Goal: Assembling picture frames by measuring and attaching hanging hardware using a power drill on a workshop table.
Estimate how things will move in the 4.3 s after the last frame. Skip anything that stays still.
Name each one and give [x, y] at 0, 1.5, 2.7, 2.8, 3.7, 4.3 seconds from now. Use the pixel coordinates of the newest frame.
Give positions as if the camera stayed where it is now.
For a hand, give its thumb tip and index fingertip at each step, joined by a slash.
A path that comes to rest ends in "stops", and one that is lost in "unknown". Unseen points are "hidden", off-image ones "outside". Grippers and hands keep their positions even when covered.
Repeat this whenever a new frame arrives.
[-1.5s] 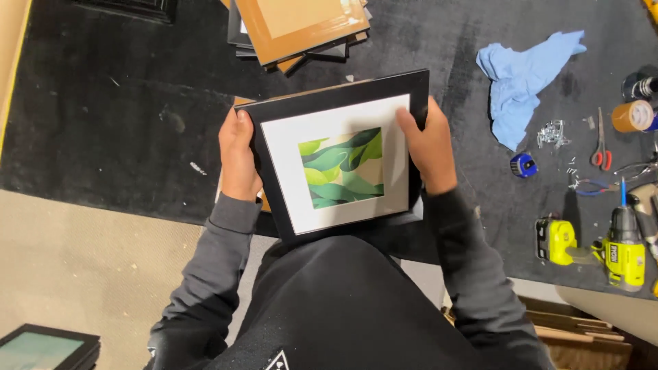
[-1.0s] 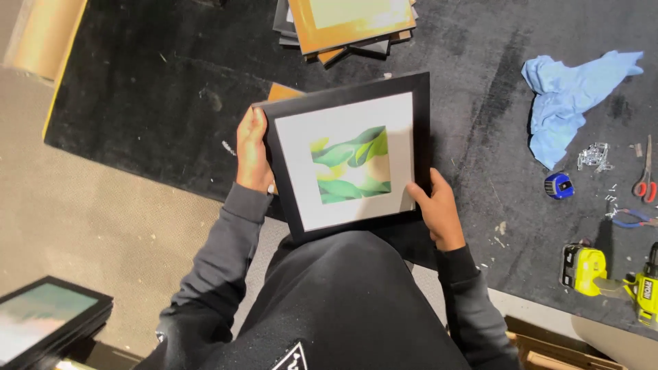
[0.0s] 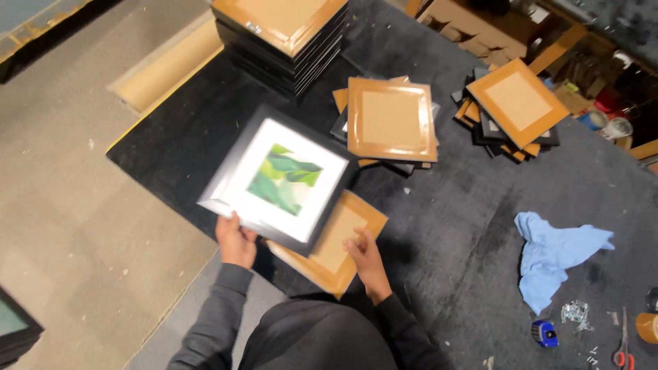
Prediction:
black frame with green leaf print: [280, 180] [211, 149] stops
black frame with beige abstract print and brown taped back: [331, 242] [329, 235] [365, 254] [365, 254] [389, 256] [387, 253]
left hand: [237, 211]/[236, 212] [285, 229]/[287, 231] [319, 218]/[323, 196] [319, 219]/[324, 197] [337, 218]/[342, 206] [326, 219]/[335, 210]
right hand: [348, 242]/[354, 232] [363, 263]/[372, 260] [429, 269]/[434, 246] [429, 268]/[434, 246] [398, 248]/[440, 236] [366, 266]/[393, 240]

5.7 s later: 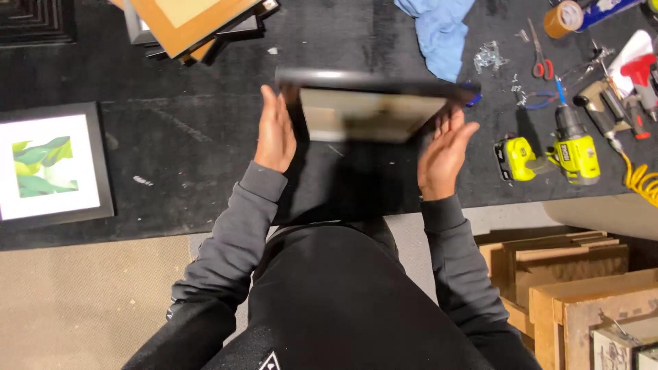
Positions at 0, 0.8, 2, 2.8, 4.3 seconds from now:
black frame with beige abstract print and brown taped back: [370, 107] [376, 139] [388, 139] stops
blue tape measure: [472, 96] [477, 95] [325, 224] [323, 204] [351, 216]
left hand: [269, 89]/[287, 90] [340, 168]/[326, 147] [339, 211]/[341, 216] [339, 193]/[340, 200] [368, 208]/[362, 218]
right hand: [474, 125]/[451, 94] [455, 116]/[473, 99] [397, 173]/[397, 172] [387, 181]/[389, 184] [427, 206]/[421, 204]

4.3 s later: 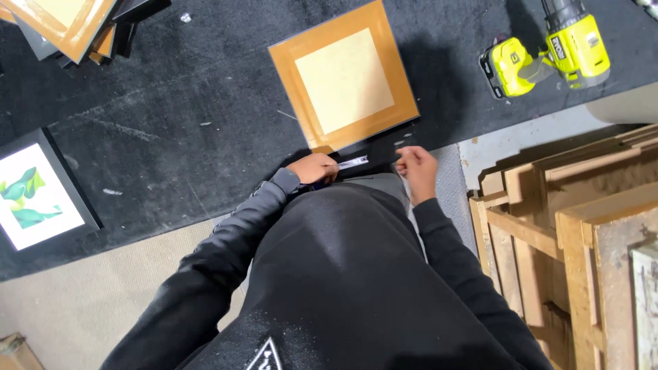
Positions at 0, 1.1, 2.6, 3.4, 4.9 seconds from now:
blue tape measure: [317, 182] [441, 0] [422, 5] stops
small metal hanger: hidden outside [417, 103] [366, 157] [364, 133]
left hand: [338, 168]/[335, 180] [438, 14]/[440, 4] [413, 111]/[410, 101] [362, 159]/[366, 153] [359, 140]/[357, 133]
right hand: [405, 152]/[399, 151] outside [428, 105]/[433, 101] [374, 158]/[374, 153] [371, 131]/[370, 127]

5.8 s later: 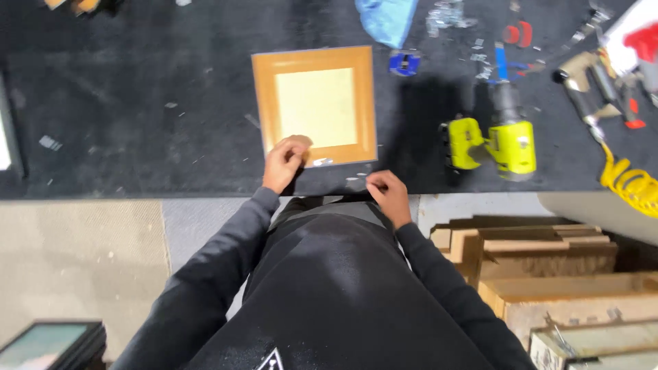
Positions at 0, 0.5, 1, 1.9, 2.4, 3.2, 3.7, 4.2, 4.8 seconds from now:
lime green cordless drill: [509, 144] [505, 142] [487, 159] [487, 150] [495, 150] [385, 201] [376, 200] [376, 194] [377, 188]
left hand: [303, 154]/[309, 148] [435, 81]/[439, 78] [479, 48]/[484, 42] [418, 99]/[428, 109] [368, 124]/[375, 128] [306, 135]/[306, 141] [285, 137]/[292, 144] [285, 143]/[283, 143] [284, 146]/[287, 148]
right hand: [368, 184]/[369, 178] [457, 156]/[473, 150] [452, 167]/[462, 160] [443, 162]/[452, 150] [456, 161]/[462, 143] [375, 206]/[388, 189] [382, 217]/[367, 208] [364, 208]/[382, 188] [363, 192]/[380, 173]

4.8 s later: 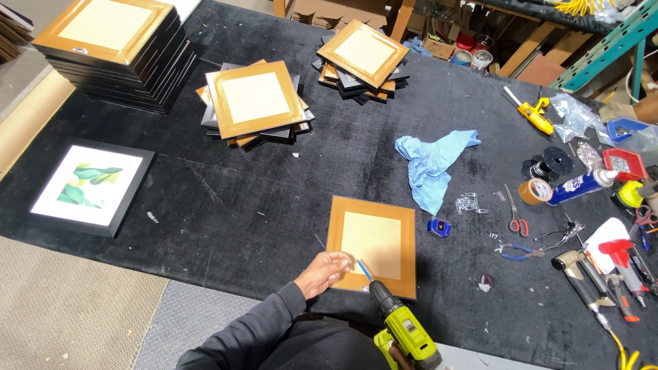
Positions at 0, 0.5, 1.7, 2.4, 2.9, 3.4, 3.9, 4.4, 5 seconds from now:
lime green cordless drill: [407, 330] [407, 335] [426, 354] [431, 308] [418, 299] [412, 299] [406, 301] stops
left hand: [350, 263]/[352, 265] [349, 261]/[353, 266] [367, 278]/[364, 278] [372, 287]/[390, 287] [365, 292]/[385, 290] [367, 290]/[384, 292] [370, 293]/[364, 285] stops
right hand: [385, 336]/[404, 318] [389, 350]/[404, 336] outside/[414, 368] [417, 324]/[432, 318] [407, 311]/[426, 314] [406, 314]/[424, 316] [404, 319]/[420, 316] [406, 314]/[421, 317] [407, 320]/[424, 318]

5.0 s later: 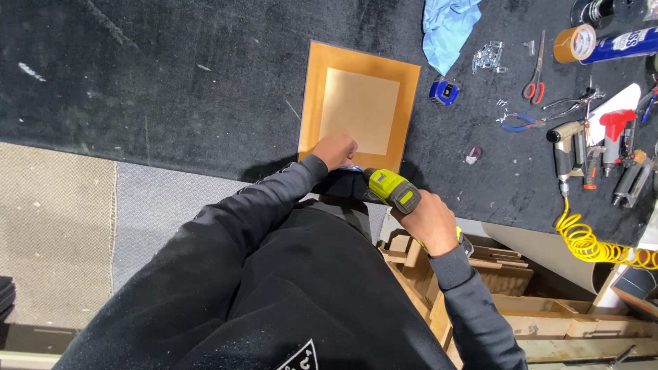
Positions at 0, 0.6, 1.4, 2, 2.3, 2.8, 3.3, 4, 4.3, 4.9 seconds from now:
lime green cordless drill: [393, 189] [393, 188] [392, 187] [390, 188] [393, 188] [395, 190] [394, 192] [396, 201] [419, 216] [395, 221]
left hand: [352, 168]/[346, 158] [352, 169]/[347, 158] [355, 164]/[348, 156] [343, 169]/[348, 156] [342, 169]/[348, 159] [342, 168]/[347, 158] [319, 157]/[331, 152] [313, 160]/[316, 145] [318, 140]/[319, 127] [320, 137]/[321, 126]
right hand: [392, 212]/[408, 207] [393, 212]/[407, 206] [392, 208]/[406, 204] [394, 209]/[406, 204] [395, 210]/[410, 205] [395, 209]/[410, 206] [391, 212]/[409, 206] [397, 221]/[412, 213] [403, 231]/[409, 229] [388, 232]/[394, 232]

